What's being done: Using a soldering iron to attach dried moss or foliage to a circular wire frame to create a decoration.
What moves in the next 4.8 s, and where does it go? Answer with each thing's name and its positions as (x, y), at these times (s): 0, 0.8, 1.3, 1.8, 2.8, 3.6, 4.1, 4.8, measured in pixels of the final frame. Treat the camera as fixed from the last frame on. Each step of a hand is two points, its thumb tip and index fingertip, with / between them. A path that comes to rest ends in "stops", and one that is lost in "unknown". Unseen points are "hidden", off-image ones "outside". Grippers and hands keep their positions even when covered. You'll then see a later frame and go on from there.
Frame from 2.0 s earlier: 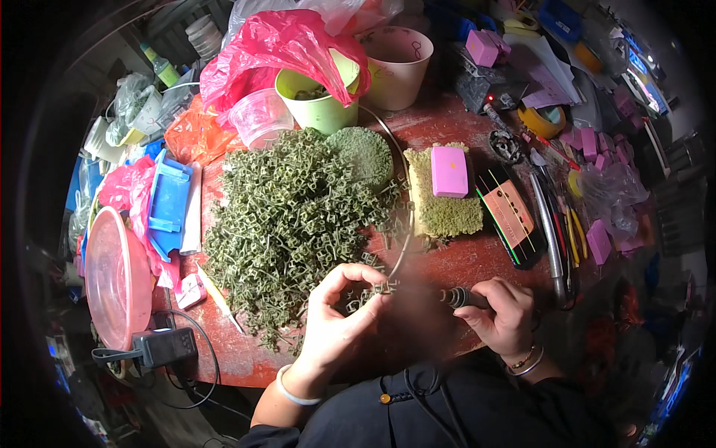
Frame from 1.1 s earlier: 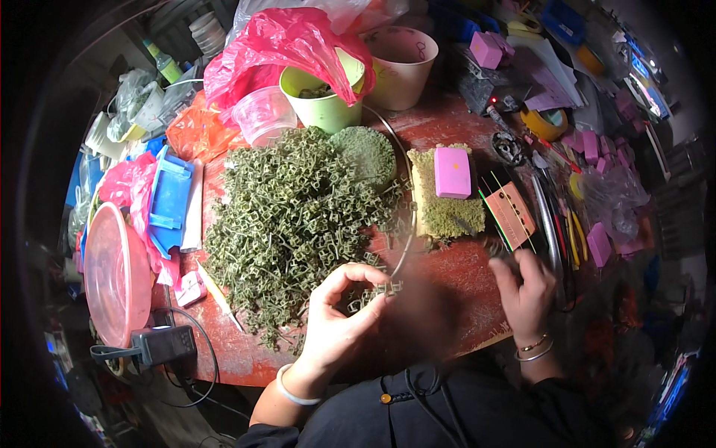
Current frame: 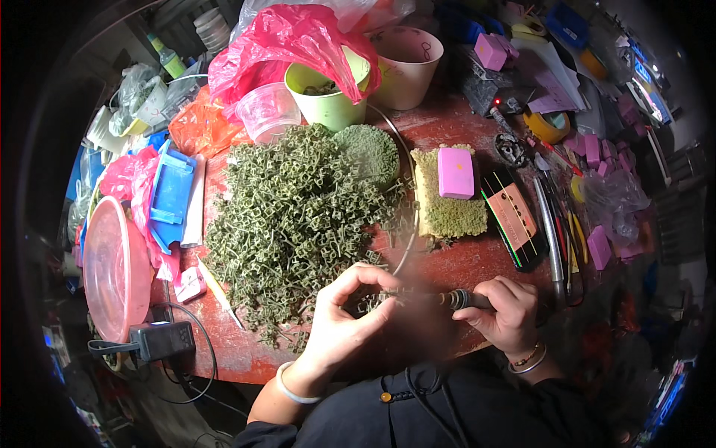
soldering iron: (461, 299) (468, 300) (467, 300) (493, 260) (472, 285) (471, 290) (473, 294) (464, 302)
right hand: (450, 314)/(480, 299) (455, 314)/(487, 299) (454, 313)/(486, 298) (479, 276)/(508, 272) (462, 298)/(488, 287) (459, 303)/(486, 290) (460, 309)/(486, 293) (453, 317)/(484, 301)

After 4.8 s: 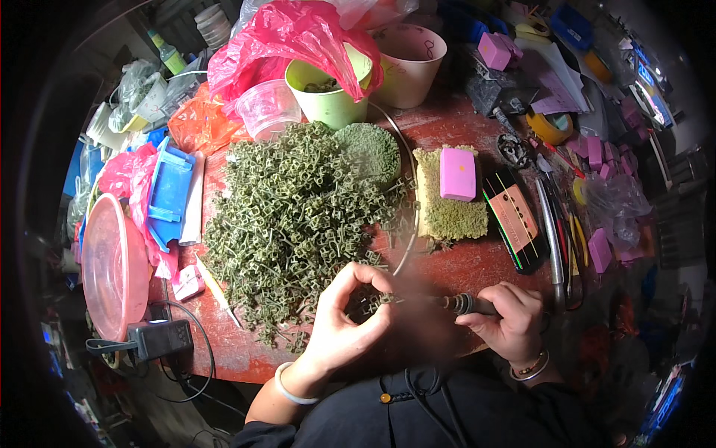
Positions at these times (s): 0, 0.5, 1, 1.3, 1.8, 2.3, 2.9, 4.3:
soldering iron: (464, 304) (485, 278) (502, 254) (472, 298) (464, 299) (464, 298) (450, 296) (416, 244)
small bunch of green sprigs: (380, 300) (382, 299) (384, 298) (383, 293) (385, 294) (386, 294) (387, 294) (364, 296)

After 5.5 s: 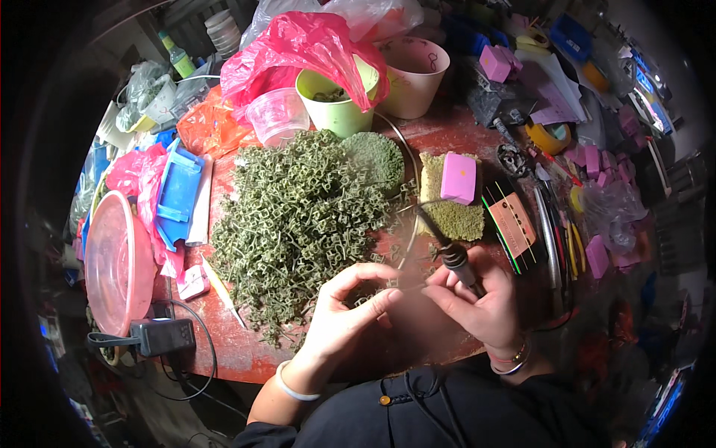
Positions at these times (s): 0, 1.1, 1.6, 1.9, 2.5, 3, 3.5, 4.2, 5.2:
soldering iron: (453, 255) (463, 293) (460, 292) (461, 291) (461, 291) (461, 291) (497, 250) (469, 291) (470, 292)
right hand: (434, 289)/(453, 279) (454, 308)/(484, 293) (452, 307)/(482, 294) (454, 305)/(484, 294) (453, 306)/(482, 293) (454, 305)/(483, 294) (492, 264)/(516, 265) (458, 307)/(487, 291) (455, 309)/(485, 294)

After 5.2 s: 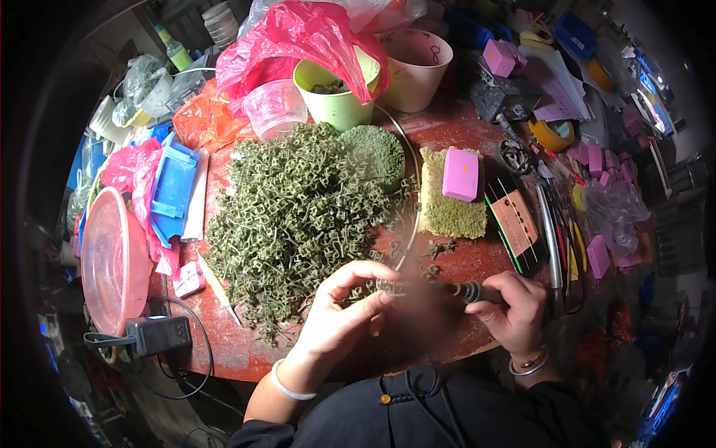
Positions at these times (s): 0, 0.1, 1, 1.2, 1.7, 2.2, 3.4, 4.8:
soldering iron: (471, 292) (485, 273) (458, 293) (455, 293) (468, 292) (460, 294) (458, 293) (433, 269)
left hand: (388, 296)/(389, 273) (383, 293)/(383, 273) (367, 285)/(375, 271) (369, 286)/(376, 272) (384, 292)/(379, 278) (386, 295)/(379, 278) (387, 294)/(379, 279) (400, 307)/(395, 279)
right hand: (456, 310)/(486, 294) (475, 287)/(504, 279) (448, 309)/(478, 292) (446, 309)/(476, 292) (455, 309)/(485, 293) (451, 310)/(481, 293) (449, 309)/(480, 293) (422, 300)/(419, 289)

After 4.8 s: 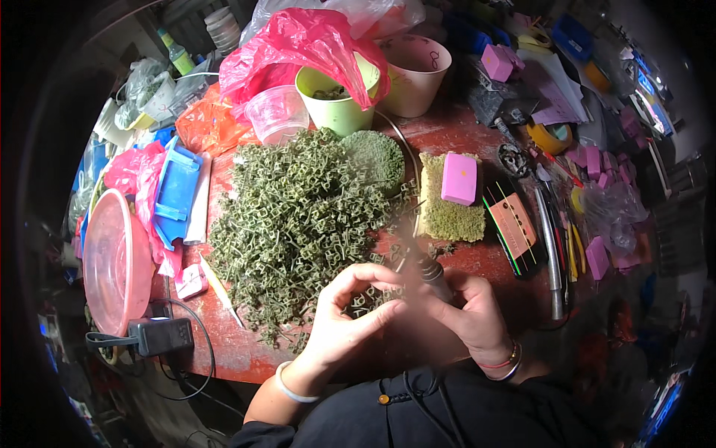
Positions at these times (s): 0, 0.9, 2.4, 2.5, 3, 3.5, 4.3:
soldering iron: (432, 271) (437, 289) (464, 294) (462, 295) (482, 287) (435, 254) (444, 250)
small bunch of green sprigs: (377, 296) (385, 305) (376, 290) (367, 291) (102, 256) hidden hidden
left hand: (400, 308)/(394, 281) (406, 316)/(397, 283) (392, 299)/(381, 281) (380, 296)/(369, 280) (106, 244)/(96, 241) (355, 272)/(350, 287) (392, 304)/(386, 256)
right hand: (421, 301)/(418, 291) (417, 306)/(425, 286) (456, 309)/(476, 290) (453, 310)/(475, 291) (474, 300)/(488, 287) (425, 283)/(440, 273) (420, 280)/(436, 279)

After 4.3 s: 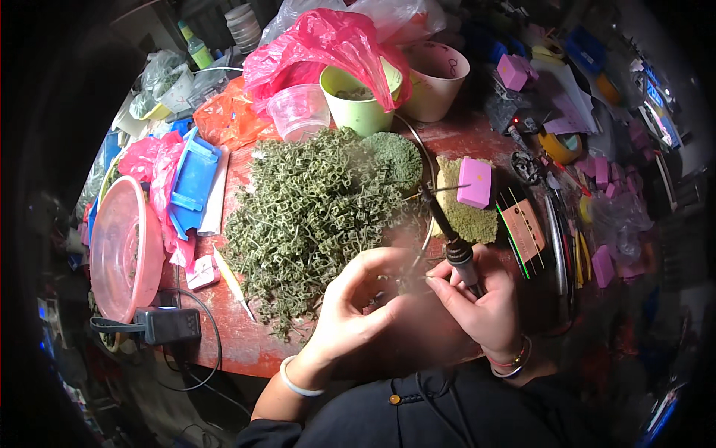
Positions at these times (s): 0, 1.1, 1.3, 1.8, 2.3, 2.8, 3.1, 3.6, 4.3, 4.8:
soldering iron: (459, 251) (487, 261) (505, 255) (479, 294) (507, 253) (506, 279) (478, 298) stops
left hand: (407, 301)/(404, 254) (398, 294)/(400, 273) (395, 297)/(397, 274) (385, 288)/(396, 272) (391, 294)/(404, 279) (388, 288)/(403, 272) stops
right hand: (435, 279)/(450, 278) (483, 276)/(498, 265) (507, 268)/(523, 263) (466, 308)/(491, 294) (507, 263)/(522, 265) (494, 289)/(518, 278) (465, 316)/(497, 297) (460, 313)/(493, 297) stops

